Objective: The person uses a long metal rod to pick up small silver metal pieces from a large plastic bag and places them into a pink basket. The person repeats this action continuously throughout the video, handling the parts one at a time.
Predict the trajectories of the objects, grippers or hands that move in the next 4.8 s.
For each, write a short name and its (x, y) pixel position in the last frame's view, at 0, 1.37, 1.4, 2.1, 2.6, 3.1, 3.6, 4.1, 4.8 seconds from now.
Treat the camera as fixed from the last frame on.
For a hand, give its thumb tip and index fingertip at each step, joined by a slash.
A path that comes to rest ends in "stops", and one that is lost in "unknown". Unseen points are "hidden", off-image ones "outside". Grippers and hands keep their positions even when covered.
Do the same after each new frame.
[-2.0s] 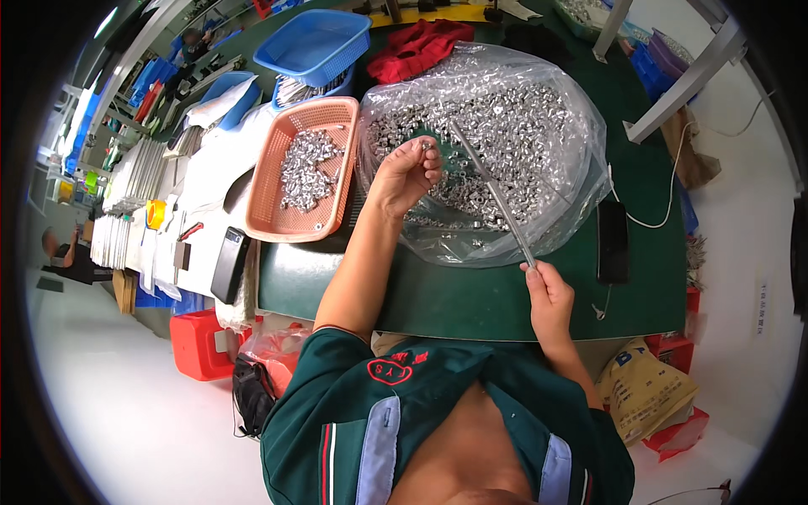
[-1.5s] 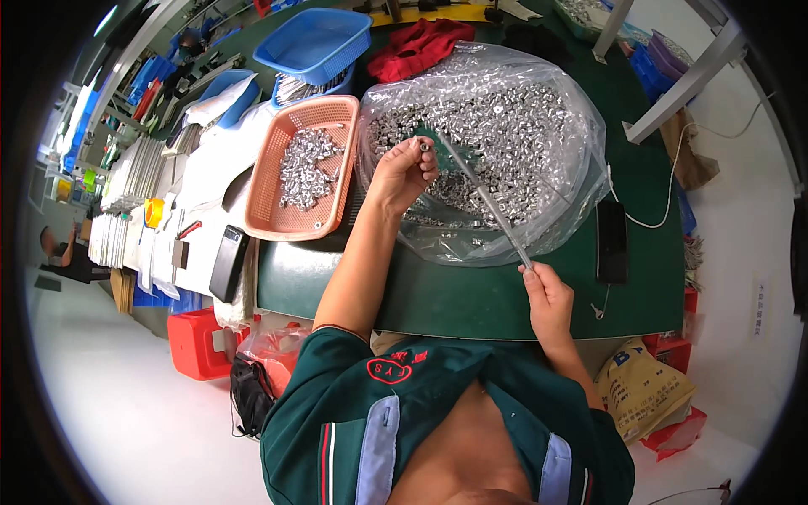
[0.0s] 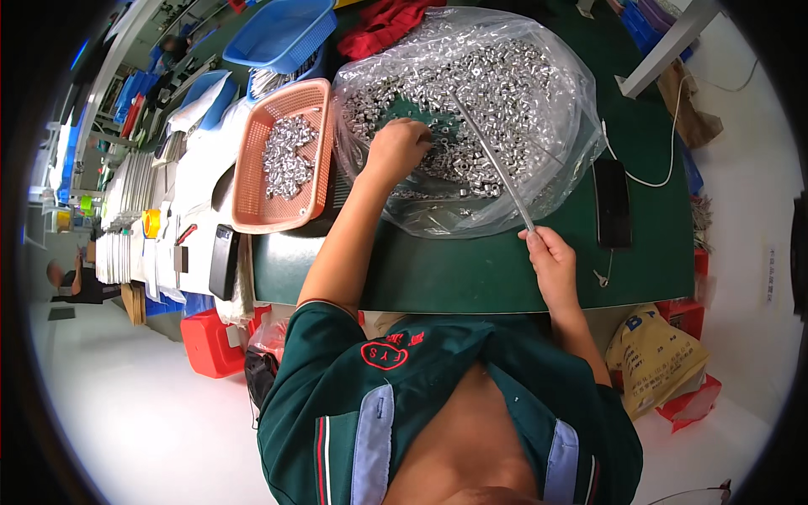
long metal rod: (497, 162) (471, 184) (472, 186) (476, 168) (490, 174) (478, 180) (480, 181) (503, 173) (479, 180)
small silver metal piece: hidden hidden hidden hidden (437, 109) (418, 122) hidden hidden hidden
left hand: (427, 144)/(426, 135) (399, 127)/(404, 131) (401, 129)/(405, 132) (419, 136)/(414, 128) (427, 104)/(432, 106) (409, 120)/(420, 119) (436, 140)/(440, 140) (446, 131)/(444, 125) (406, 122)/(417, 119)

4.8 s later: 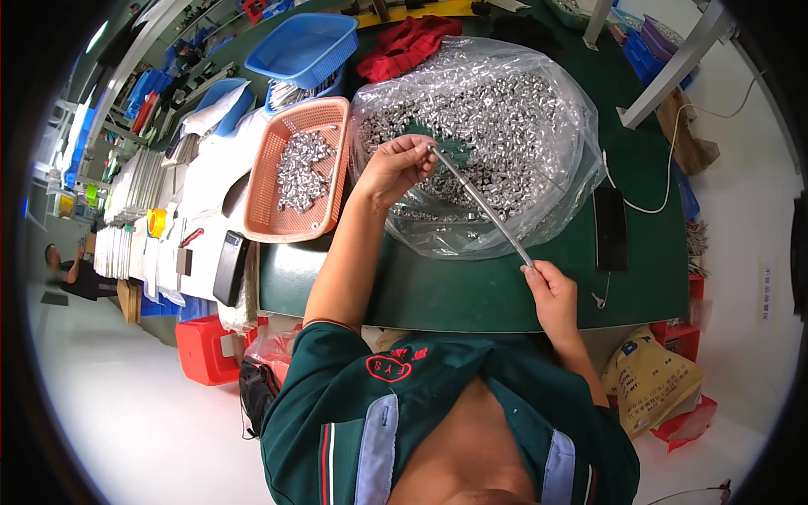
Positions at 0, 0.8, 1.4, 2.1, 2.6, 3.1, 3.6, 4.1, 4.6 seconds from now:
long metal rod: (486, 205) (508, 193) (500, 202) (492, 201) (482, 211) (479, 214) (488, 202) (517, 200) (498, 206)
small silver metal piece: hidden hidden (423, 137) (418, 148) (423, 156) (423, 159) hidden hidden hidden
left hand: (422, 146)/(432, 144) (447, 166)/(450, 159) (413, 139)/(425, 133) (406, 152)/(419, 141) (415, 159)/(424, 149) (416, 155)/(421, 153) (456, 185)/(461, 171) (467, 164)/(470, 156) (417, 144)/(430, 140)

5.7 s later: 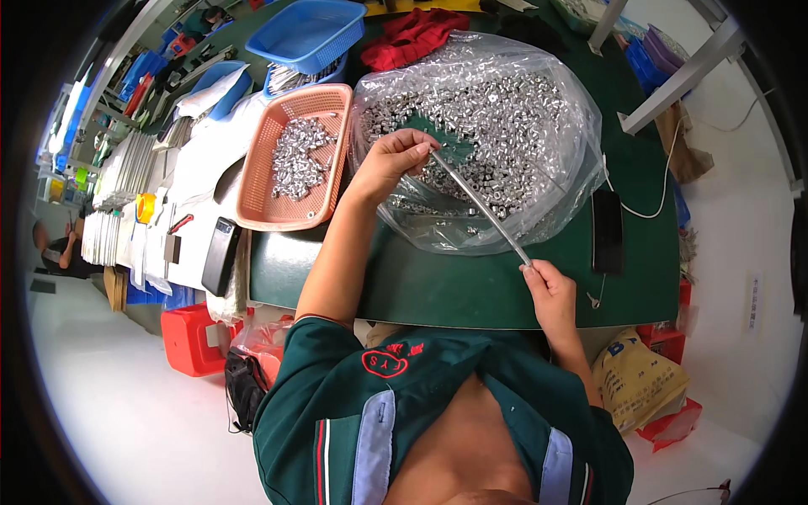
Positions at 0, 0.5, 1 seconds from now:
long metal rod: (482, 207) (487, 204) (524, 192)
left hand: (428, 146)/(436, 146) (452, 163)/(452, 165) (451, 158)/(457, 149)
right hand: (529, 268)/(528, 265) (527, 269)/(525, 267) (547, 267)/(541, 265)

